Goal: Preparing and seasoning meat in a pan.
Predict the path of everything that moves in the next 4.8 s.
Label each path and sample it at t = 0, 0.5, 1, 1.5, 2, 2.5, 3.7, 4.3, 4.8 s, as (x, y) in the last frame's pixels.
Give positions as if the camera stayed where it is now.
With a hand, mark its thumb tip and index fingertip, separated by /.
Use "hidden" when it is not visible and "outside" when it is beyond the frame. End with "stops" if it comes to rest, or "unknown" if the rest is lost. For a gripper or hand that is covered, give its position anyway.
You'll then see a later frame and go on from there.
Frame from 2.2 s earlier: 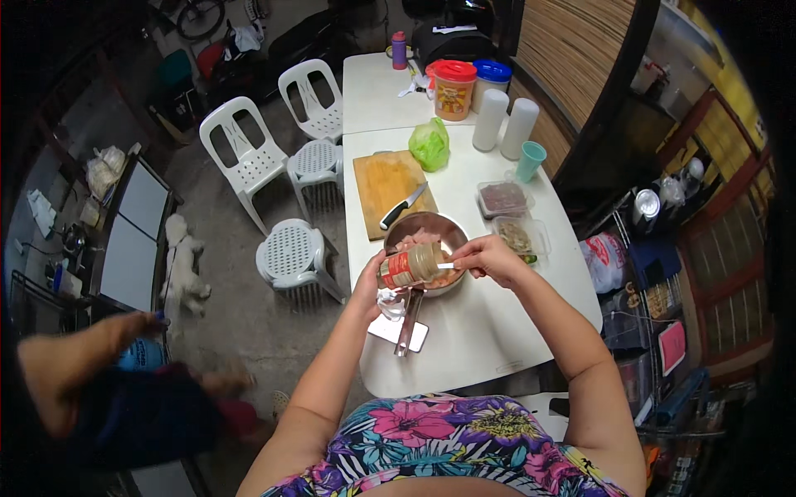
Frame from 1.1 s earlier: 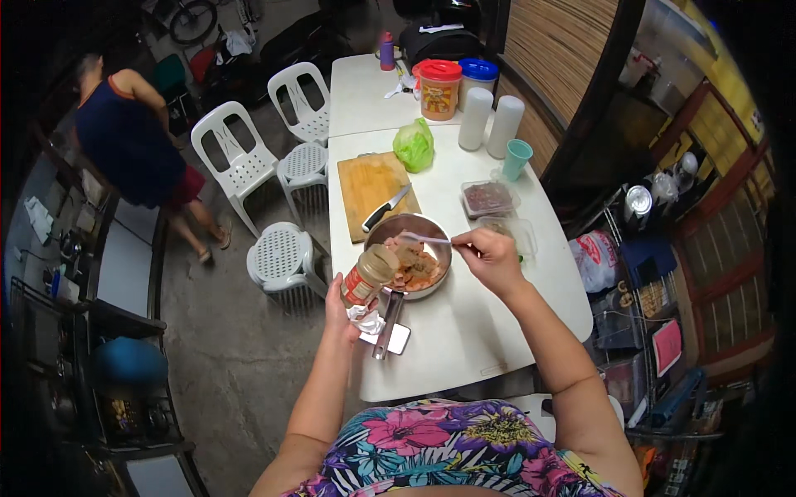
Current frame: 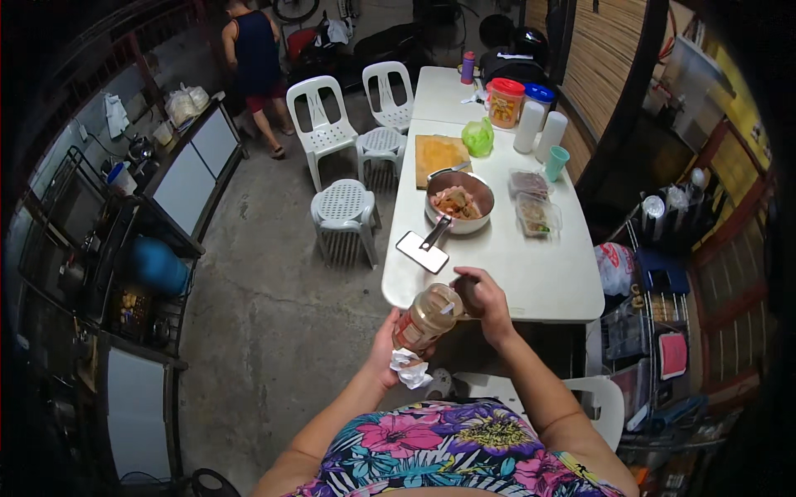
spice jar with red label: (425, 318) (393, 425) (517, 459) hidden hidden hidden hidden hidden hidden
dark jar lid: (468, 294) (428, 429) (549, 467) hidden hidden hidden hidden hidden hidden
crumpled white tissue: (409, 368) (356, 460) hidden hidden hidden hidden (356, 424) (363, 323) (362, 284)
left hand: (396, 309)/(428, 315) (381, 408)/(404, 424) (501, 473)/(517, 430) (524, 461)/(516, 457) (520, 468)/(523, 462) (505, 465)/(507, 457) (349, 410)/(366, 407) (359, 309)/(366, 321) (369, 270)/(370, 270)
right hand: (474, 287)/(458, 276) (418, 436)/(421, 410) (553, 466)/(555, 455) unknown

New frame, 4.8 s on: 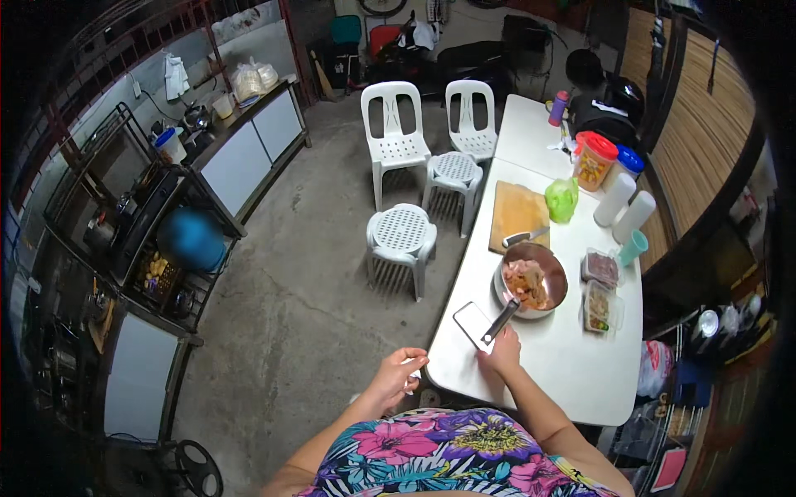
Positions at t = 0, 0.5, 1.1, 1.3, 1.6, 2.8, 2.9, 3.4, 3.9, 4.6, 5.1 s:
crumpled white tissue: (412, 369) (376, 352) (385, 346) (389, 347) (398, 352) (470, 367) (459, 373) (346, 333) (318, 252) (309, 153) (294, 117)
smartphone: (476, 327) (475, 324) (468, 350) (477, 362) (509, 364) (589, 384) (589, 384) (589, 384) (589, 384) hidden hidden
steel saucepan with meat: (531, 280) (531, 280) (531, 280) (531, 280) (531, 280) (528, 292) (524, 296) (520, 304) (520, 304) hidden hidden
left hand: (424, 357)/(424, 353) (387, 334)/(387, 336) (396, 327)/(401, 332) (401, 329)/(406, 334) (411, 331)/(416, 335) (481, 352)/(477, 366) (471, 357)/(468, 371) (349, 325)/(359, 316) (316, 255)/(328, 252) (302, 156)/(307, 157) (292, 110)/(295, 113)
right hand: (480, 353)/(501, 325) (473, 347)/(496, 320) (472, 373)/(487, 343) (493, 378)/(492, 354) (521, 380)/(521, 351) (504, 375)/(510, 363) (514, 372)/(522, 365) (376, 336)/(388, 320) (323, 251)/(327, 247) (306, 146)/(313, 145) (299, 112)/(304, 116)

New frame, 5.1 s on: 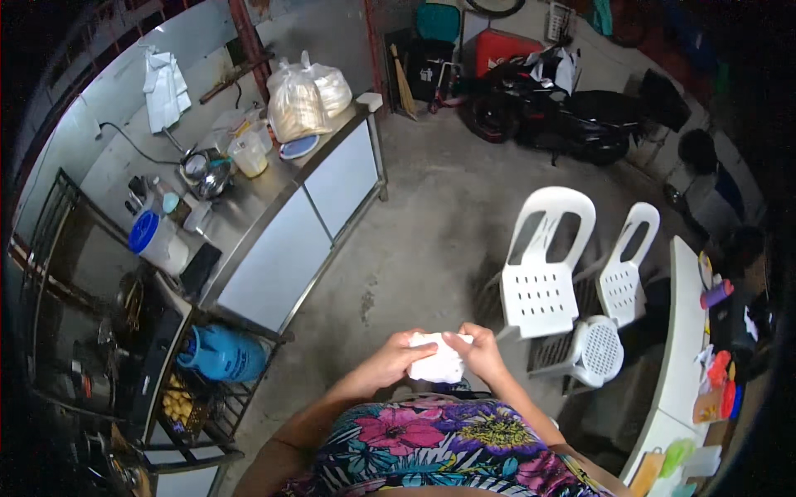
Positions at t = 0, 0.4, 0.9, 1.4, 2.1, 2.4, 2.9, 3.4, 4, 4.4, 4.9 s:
crumpled white tissue: (437, 358) (464, 206) (445, 112) (433, 70) (433, 27) (433, 16) hidden hidden hidden hidden hidden
left hand: (436, 343)/(437, 339) (460, 194)/(467, 201) (445, 114)/(450, 117) (430, 71)/(434, 76) (411, 57)/(412, 64) (403, 64)/(403, 70) (397, 76)/(401, 80) (405, 118)/(406, 123) (369, 192)/(369, 196) (345, 244)/(347, 246) (281, 299)/(287, 302)
right hand: (446, 337)/(455, 345) (467, 192)/(463, 193) (443, 101)/(447, 110) (428, 65)/(428, 63) (457, 6)/(457, 5) (446, 3)/(448, 2) (392, 37)/(389, 38) (352, 59)/(348, 61) (227, 121)/(219, 127) (162, 172)/(162, 174) (158, 194)/(158, 196)

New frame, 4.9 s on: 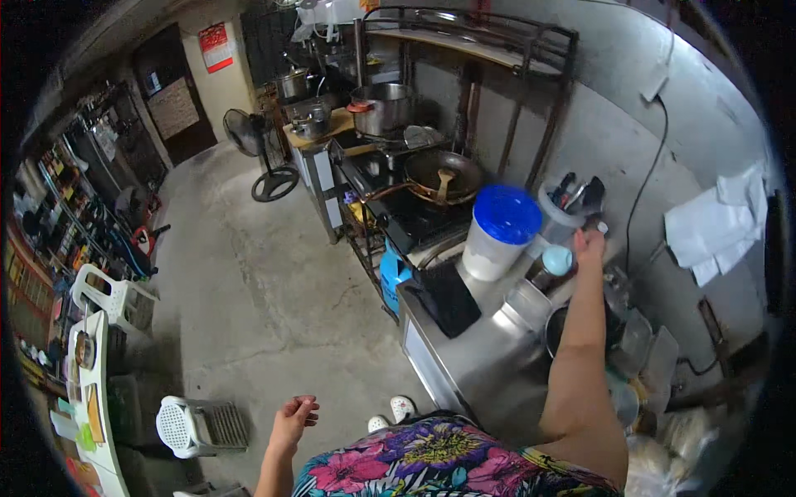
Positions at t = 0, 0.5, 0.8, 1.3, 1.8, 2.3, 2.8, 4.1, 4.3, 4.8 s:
large plastic sauce jug: (596, 239) (605, 236) (641, 202) (409, 111) (193, 217) (166, 190) (159, 169) (182, 105) (188, 99) (195, 91)
white jug cap: (603, 227) (619, 228) (664, 182) (432, 38) (176, 200) (143, 187) (139, 167) (180, 100) (187, 94) (195, 83)
left hand: (310, 401)/(316, 401) (339, 360)/(345, 363) (328, 351)/(334, 354) (239, 317)/(246, 319) (189, 239)/(182, 212) (158, 195)/(155, 198) (149, 165)/(147, 170) (149, 140)/(150, 140) (155, 126)/(155, 125) (155, 108)/(153, 109)
right hand: (594, 229)/(593, 230) (611, 231)/(602, 230) (639, 191)/(633, 195) (427, 122)/(438, 112) (199, 191)/(203, 196) (172, 158)/(174, 154) (168, 181)/(172, 181) (182, 107)/(183, 107) (186, 103)/(189, 103) (192, 94)/(196, 95)

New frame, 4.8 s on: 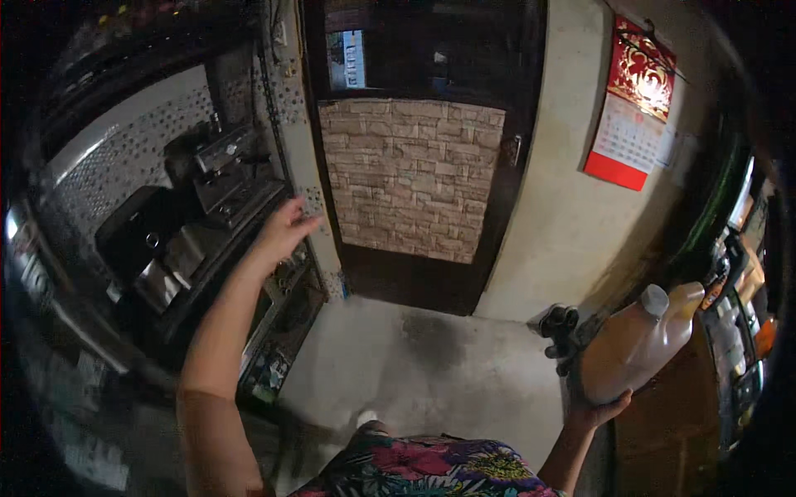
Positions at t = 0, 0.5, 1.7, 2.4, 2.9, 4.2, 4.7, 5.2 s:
large plastic sauce jug: (634, 348) (627, 341) (562, 423) outside hidden hidden hidden hidden
white jug cap: (654, 299) (669, 296) (588, 391) outside hidden hidden hidden hidden
left hand: (319, 218)/(306, 197) (314, 82)/(302, 86) (469, 300)/(501, 289) outside unknown
right hand: (630, 390)/(616, 359) (594, 363)/(601, 374) (533, 461)/(553, 431) outside unknown

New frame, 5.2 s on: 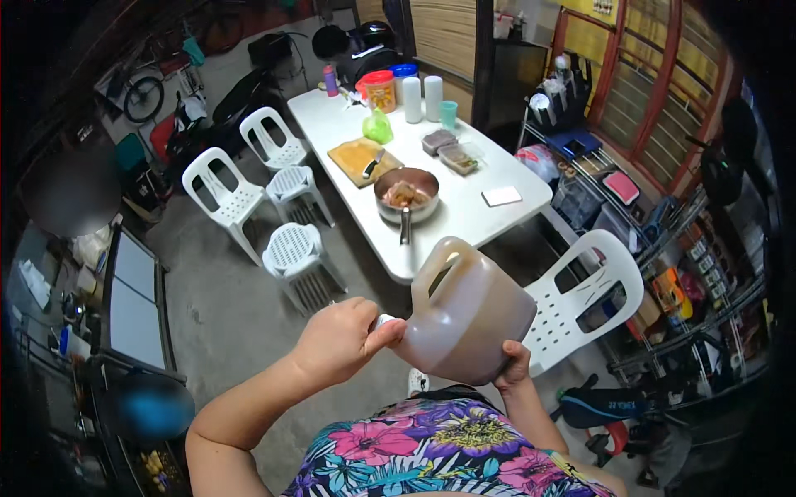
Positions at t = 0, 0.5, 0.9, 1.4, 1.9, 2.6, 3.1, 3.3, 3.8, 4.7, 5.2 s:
large plastic sauce jug: (468, 316) (448, 231) (460, 207) (447, 183) (445, 174) (442, 161) (443, 156) (451, 164) (430, 185) (310, 181) (188, 229)
white jug cap: (384, 327) (380, 199) (338, 159) (315, 198) (314, 198) (318, 197) (323, 196) (328, 194) (369, 159) (249, 201) (155, 264)
left hand: (391, 333)/(378, 310) (383, 194)/(372, 195) (338, 145)/(336, 168) (315, 185)/(315, 204) (314, 186)/(315, 205) (318, 185)/(318, 204) (323, 184)/(324, 202) (328, 185)/(332, 198) (362, 158)/(372, 159) (248, 194)/(255, 202) (153, 259)/(159, 266)
right hand: (507, 344)/(487, 317) (473, 254)/(469, 244) (462, 224)/(478, 224) (448, 189)/(473, 190) unknown

